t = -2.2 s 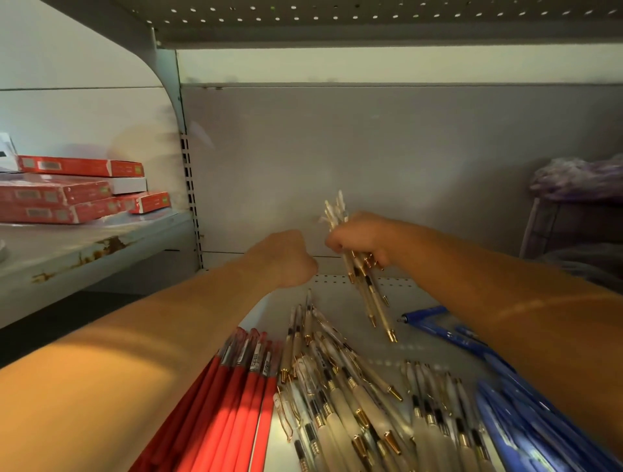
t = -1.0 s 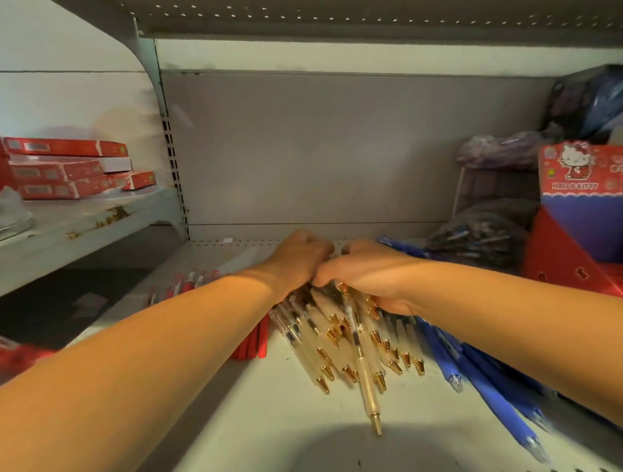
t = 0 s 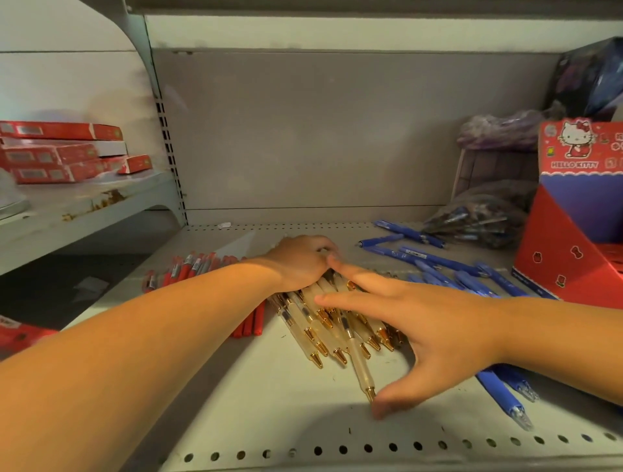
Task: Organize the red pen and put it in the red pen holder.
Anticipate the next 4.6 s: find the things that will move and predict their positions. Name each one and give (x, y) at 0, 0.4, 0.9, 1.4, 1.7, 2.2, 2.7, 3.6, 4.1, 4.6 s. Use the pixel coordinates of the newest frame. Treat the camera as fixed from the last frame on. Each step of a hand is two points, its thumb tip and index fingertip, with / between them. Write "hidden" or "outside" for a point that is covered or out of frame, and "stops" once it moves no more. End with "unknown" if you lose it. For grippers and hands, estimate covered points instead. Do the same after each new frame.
pile of cream pens with gold tips: (331, 319) (326, 318) (316, 311) (338, 312) (344, 313) (340, 312) stops
pair of cream pens with gold tips: hidden hidden hidden hidden hidden hidden hidden (281, 268) (279, 266) (278, 204)
cream pen with gold tip: hidden hidden hidden hidden hidden hidden hidden hidden (329, 235) (328, 218)
left hand: (336, 250)/(343, 250) (336, 247)/(336, 249) (331, 247)/(333, 249) (367, 261)/(363, 254) (368, 263)/(363, 257) (361, 258)/(359, 252) (285, 233)/(274, 238) (296, 259)/(284, 257) (287, 245)/(286, 247) (288, 183)/(286, 194)
right hand: (371, 429)/(306, 296) (345, 362)/(308, 294) (318, 337)/(308, 276) (411, 334)/(376, 277) (407, 333)/(385, 298) (402, 323)/(374, 295) (332, 244)/(331, 248) (310, 253)/(321, 254) (309, 221)/(317, 203) (310, 202)/(318, 192)

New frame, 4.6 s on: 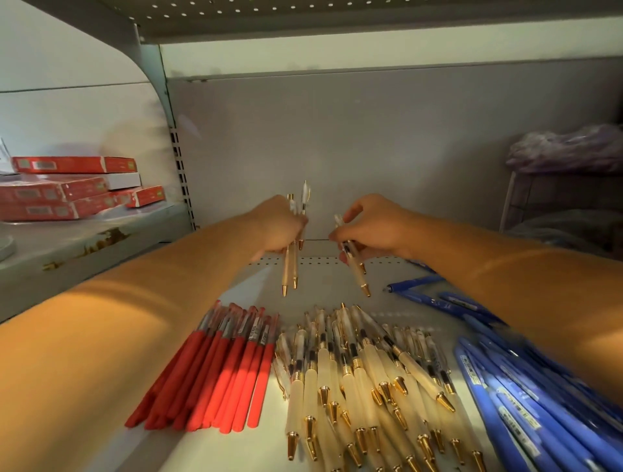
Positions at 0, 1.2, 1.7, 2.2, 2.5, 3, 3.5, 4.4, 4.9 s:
pile of cream pens with gold tips: (368, 389) (371, 402) (385, 408) (388, 394) (390, 395) (382, 395) (357, 402) (370, 376) (376, 386)
left hand: (306, 217)/(303, 230) (354, 322)/(321, 336) outside/(342, 307) outside/(373, 341) outside/(373, 339) outside/(366, 336) (353, 382)/(338, 319) (348, 391)/(335, 331) (380, 450)/(369, 336)
right hand: (331, 239)/(340, 227) (397, 415)/(351, 359) outside/(388, 331) (491, 467)/(393, 344) outside/(379, 374) (357, 395)/(357, 333) (328, 396)/(336, 319) (301, 290)/(314, 292) (302, 293)/(307, 289)

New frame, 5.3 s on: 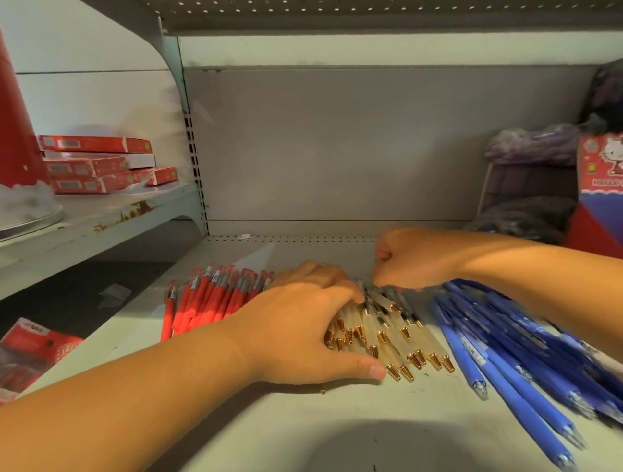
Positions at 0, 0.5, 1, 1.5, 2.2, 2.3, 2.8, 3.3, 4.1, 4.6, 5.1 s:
pile of cream pens with gold tips: (375, 331) (381, 330) (383, 327) (383, 325) (386, 327) (399, 328) (326, 302) stops
bunch of blue pens: (516, 350) (516, 350) (516, 350) (516, 350) (516, 350) (516, 350) (589, 376) (617, 375) (573, 358) (544, 342) (546, 351)
left hand: (387, 371)/(370, 296) (426, 393)/(383, 300) (431, 382)/(386, 284) (425, 378)/(398, 304) (443, 378)/(412, 305) (468, 382)/(432, 310) outside/(573, 342) (602, 422)/(557, 335) outside/(538, 355) (580, 400)/(536, 341) (575, 408)/(529, 321)
right hand: (373, 278)/(392, 285) (375, 316)/(383, 309) (403, 302)/(394, 284) (415, 283)/(423, 293) (429, 280)/(433, 288) (443, 279)/(447, 287) (559, 351)/(520, 330) outside/(550, 337) (570, 393)/(532, 352) (501, 330)/(532, 332) (504, 327)/(508, 335)

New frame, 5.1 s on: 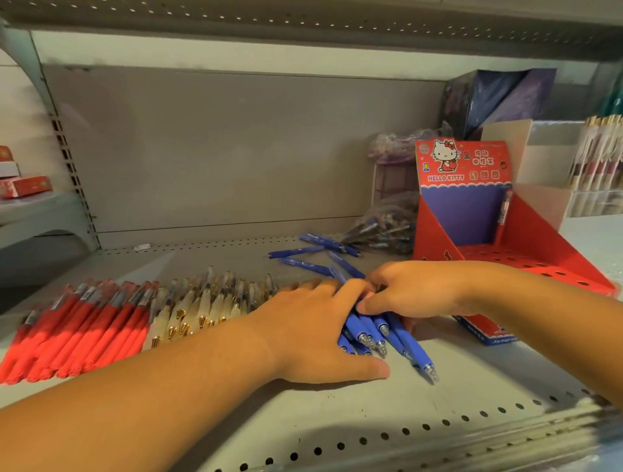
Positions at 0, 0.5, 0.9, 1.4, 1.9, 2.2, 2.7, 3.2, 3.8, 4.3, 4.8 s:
bunch of blue pens: (368, 323) (381, 326) (374, 323) (349, 330) (373, 319) (375, 322) (350, 326) (347, 318) (342, 320) (346, 325) (349, 322)
left hand: (391, 367)/(373, 299) (425, 368)/(400, 305) (414, 327)/(371, 314) (335, 297)/(343, 309) (411, 325)/(369, 311) (427, 360)/(366, 322) (375, 285)/(343, 280) (355, 318)/(341, 284) (326, 279)/(314, 272) (330, 291)/(332, 276) (314, 294)/(340, 281)
right hand: (356, 307)/(362, 314) (397, 308)/(381, 318) (362, 298)/(357, 293) (364, 298)/(370, 300) (369, 298)/(366, 302) (368, 292)/(363, 305) (344, 256)/(347, 257) (337, 254)/(341, 258) (332, 266)/(345, 275) (329, 293)/(341, 297) (323, 251)/(331, 259)

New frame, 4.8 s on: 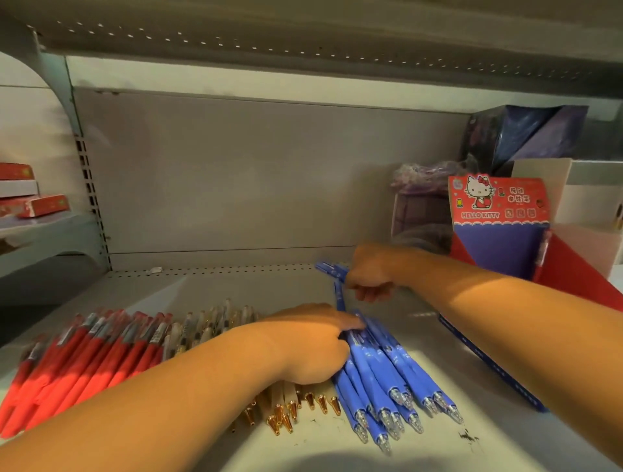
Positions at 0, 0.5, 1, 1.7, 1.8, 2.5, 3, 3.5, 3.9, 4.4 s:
bunch of blue pens: (385, 375) (388, 362) (387, 371) (385, 380) (390, 382) (399, 382) (401, 373) (406, 372) (410, 374) (405, 364)
small bunch of blue pens: (333, 271) (349, 273) (338, 281) (391, 306) (396, 327) hidden hidden hidden hidden hidden
left hand: (342, 338)/(369, 323) (394, 363)/(375, 326) (393, 362)/(372, 322) (411, 347)/(366, 258) (408, 373)/(377, 305) outside/(406, 327) (455, 433)/(412, 329) (460, 449)/(404, 349) (443, 433)/(406, 343) (419, 384)/(407, 340)
right hand: (347, 286)/(356, 296) (335, 262)/(338, 264) (337, 287)/(345, 283) (361, 305)/(362, 306) (363, 325)/(364, 333) (395, 349)/(388, 354) (400, 354)/(378, 344) (417, 354)/(394, 357) (461, 456)/(404, 395) (420, 413)/(394, 356)

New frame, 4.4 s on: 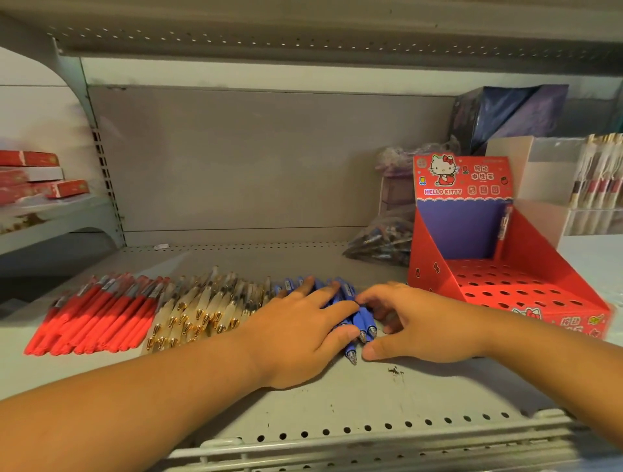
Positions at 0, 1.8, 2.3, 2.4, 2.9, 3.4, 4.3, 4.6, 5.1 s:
bunch of blue pens: (349, 313) hidden (286, 302) (286, 302) (286, 302) (286, 302) (286, 302) (286, 302) hidden
bunch of red pens: (78, 315) (78, 315) (63, 324) (67, 322) (64, 323) (52, 322) (53, 313) (55, 306) (43, 309)
left hand: (357, 329)/(360, 299) (70, 276)/(46, 280) (73, 306)/(62, 336) (76, 308)/(71, 336) (82, 306)/(68, 325) (68, 306)/(53, 329) (63, 308)/(59, 322) (58, 303)/(62, 315) (52, 317)/(54, 319)
right hand: (358, 353)/(346, 311) (107, 318)/(137, 285) (42, 352)/(78, 304) (44, 350)/(80, 303) (54, 347)/(88, 306) (47, 351)/(81, 308) (45, 348)/(91, 303) (43, 350)/(93, 307) (131, 265)/(142, 277)

